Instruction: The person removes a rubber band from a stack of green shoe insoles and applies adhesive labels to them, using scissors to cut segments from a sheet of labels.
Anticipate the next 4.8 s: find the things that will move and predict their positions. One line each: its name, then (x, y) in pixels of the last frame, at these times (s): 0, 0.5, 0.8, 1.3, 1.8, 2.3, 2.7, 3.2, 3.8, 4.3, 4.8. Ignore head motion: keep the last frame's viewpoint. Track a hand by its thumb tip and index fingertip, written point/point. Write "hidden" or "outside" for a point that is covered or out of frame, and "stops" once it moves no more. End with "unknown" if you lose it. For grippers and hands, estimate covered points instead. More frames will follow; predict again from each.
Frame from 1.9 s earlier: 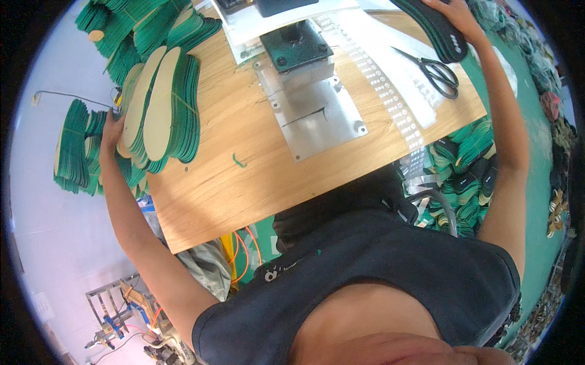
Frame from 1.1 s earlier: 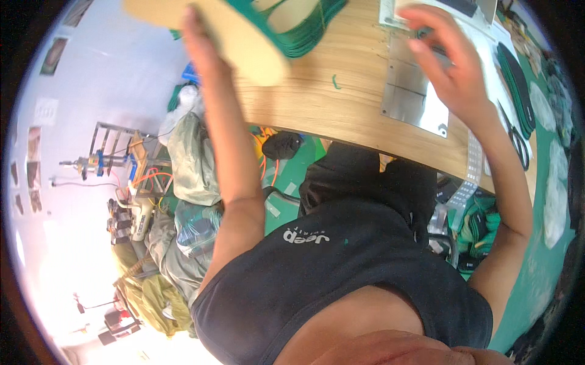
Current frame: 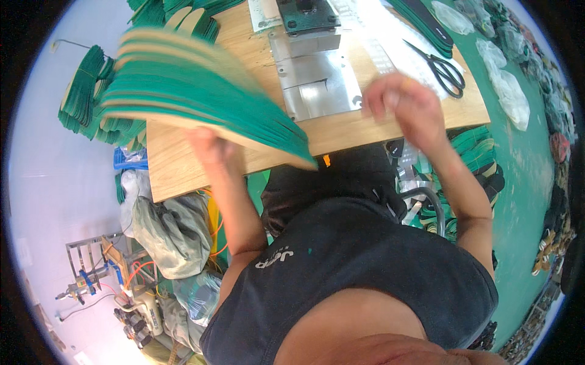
stack of green insoles with black tops and tan undersides: (206, 96) (266, 193) (300, 112) (295, 113) (290, 108) (297, 109) (293, 116) (296, 126) (296, 120) stops
yellow rubber band: hidden hidden hidden (357, 80) (357, 81) hidden hidden hidden (380, 84) hidden hidden
left hand: (195, 131)/(196, 84) (298, 164)/(313, 109) (230, 127)/(248, 64) (261, 133)/(242, 91) (257, 132)/(237, 99) (254, 128)/(238, 94) (241, 116)/(223, 86) (248, 136)/(240, 102) (256, 143)/(237, 99) (257, 132)/(233, 99) (256, 140)/(243, 101)
right hand: (384, 96)/(362, 95) (349, 222)/(282, 168) (328, 130)/(320, 90) (337, 126)/(333, 82) (333, 121)/(333, 82) (350, 116)/(344, 78) (345, 105)/(346, 71) (353, 119)/(348, 80) (353, 137)/(353, 74) (347, 123)/(352, 77) (364, 133)/(358, 75)

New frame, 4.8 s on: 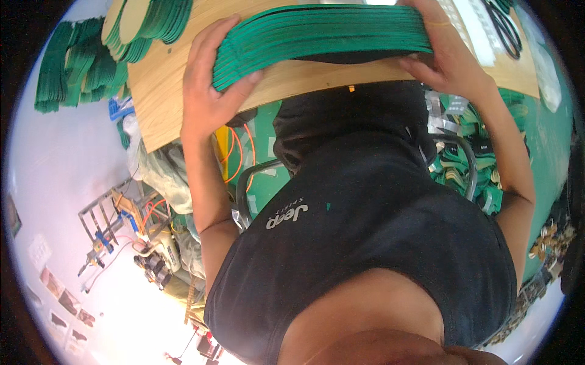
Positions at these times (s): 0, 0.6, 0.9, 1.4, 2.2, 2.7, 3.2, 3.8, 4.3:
stack of green insoles with black tops and tan undersides: (320, 36) (299, 50) (319, 40) (329, 34) outside outside outside outside outside
yellow rubber band: hidden hidden (445, 7) hidden hidden hidden hidden hidden outside
left hand: (260, 66)/(237, 18) (214, 46)/(203, 17) (198, 37)/(198, 19) (256, 87)/(226, 23) (241, 38)/outside (229, 21)/(181, 1) (225, 26)/(177, 7) (224, 19)/(177, 7) (210, 32)/(174, 20)
right hand: (405, 63)/outside (429, 54)/(417, 4) (407, 41)/outside (401, 59)/(394, 4) (399, 8)/outside outside outside outside outside

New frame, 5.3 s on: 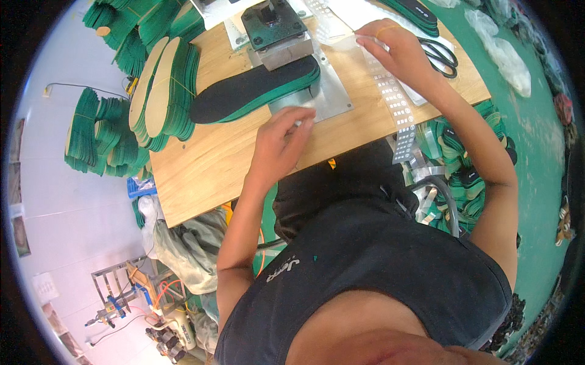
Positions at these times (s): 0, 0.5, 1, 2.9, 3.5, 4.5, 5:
translucent strip of printed labels: (388, 91) (323, 143) (305, 131) (343, 136) (361, 135) (321, 114) (322, 109)
black scissors: (436, 55) (436, 55) (436, 55) (395, 150) (450, 86) (419, 46) (419, 46)
left hand: (306, 122)/(313, 112) (312, 112)/(317, 109) (301, 124)/(306, 120) (345, 123)/(347, 123) (364, 142)/(361, 135) (251, 81)/(247, 64) (277, 96)/(256, 67)
right hand: (362, 41)/(361, 35) (346, 161)/(345, 135) (377, 75)/(376, 65) (411, 185)/(387, 141) (438, 78)/(442, 59) (312, 102)/(309, 113) (307, 76)/(303, 88)

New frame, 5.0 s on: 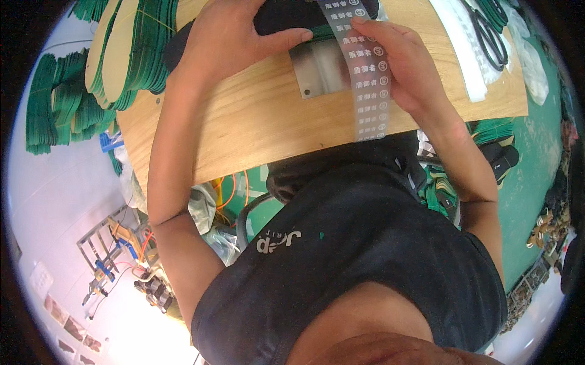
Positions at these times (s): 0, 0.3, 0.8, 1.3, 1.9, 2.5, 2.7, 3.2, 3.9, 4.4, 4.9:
stack of green insoles with black tops and tan undersides: (279, 18) (282, 19) (284, 20) (281, 28) (281, 31) (282, 33) (280, 34) (279, 24) (271, 28) (274, 32) (279, 27)
translucent strip of printed labels: (366, 68) (367, 65) (368, 67) (368, 71) (395, 70) (371, 69) (368, 75) (368, 73) (370, 68) (365, 77) (362, 78)
left hand: (301, 35)/outside (304, 37)/outside (307, 36)/outside (298, 41)/outside (243, 21)/(253, 5) (215, 25)/(224, 20) (240, 21)/(244, 7) (290, 42)/outside (208, 14)/(208, 10) (217, 20)/(214, 13) (296, 42)/outside
right hand: (357, 20)/(344, 34) (357, 17)/(343, 31) (359, 18)/(344, 34) (368, 21)/(352, 35) (402, 24)/(387, 30) (370, 26)/(359, 37) (367, 25)/(354, 34) (373, 26)/(360, 34) (368, 23)/(359, 37) (363, 22)/(354, 35) (367, 28)/(357, 36)

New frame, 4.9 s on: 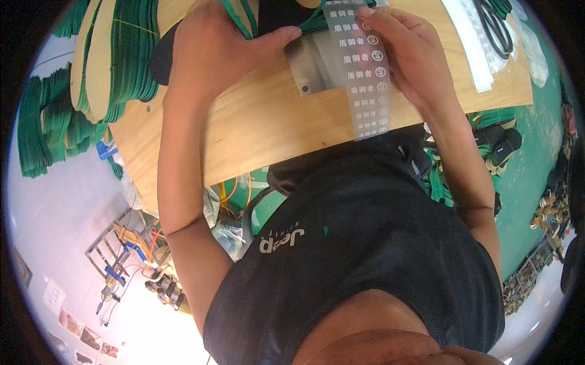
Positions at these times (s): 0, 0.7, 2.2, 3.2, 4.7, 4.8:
translucent strip of printed labels: (364, 68) (375, 67) (362, 68) (361, 62) (390, 60) (387, 64)
left hand: (289, 34)/outside (192, 8)/(181, 2) (246, 19)/(235, 8) (201, 8)/outside (253, 23)/(237, 4) (239, 14)/outside
right hand: (366, 15)/(356, 23) (376, 21)/(364, 33) (361, 17)/(353, 27) (361, 13)/(355, 26) (398, 11)/(386, 17) (389, 11)/(379, 22)

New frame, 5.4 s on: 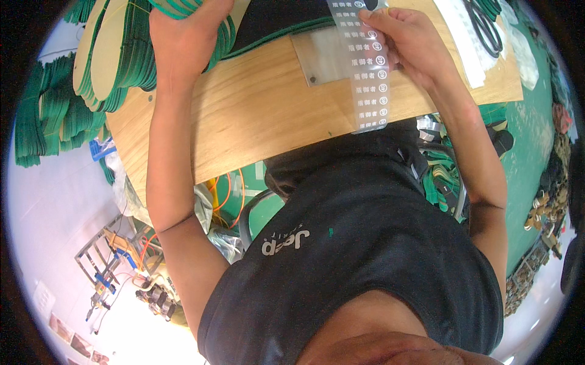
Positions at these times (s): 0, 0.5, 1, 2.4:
stack of green insoles with black tops and tan undersides: (270, 20) (279, 17) (284, 11) (268, 19)
left hand: (211, 3)/outside (240, 23)/(231, 1) (272, 21)/outside outside
right hand: (364, 14)/(366, 32) (363, 18)/(363, 35) (381, 13)/(375, 27) (359, 10)/(362, 31)

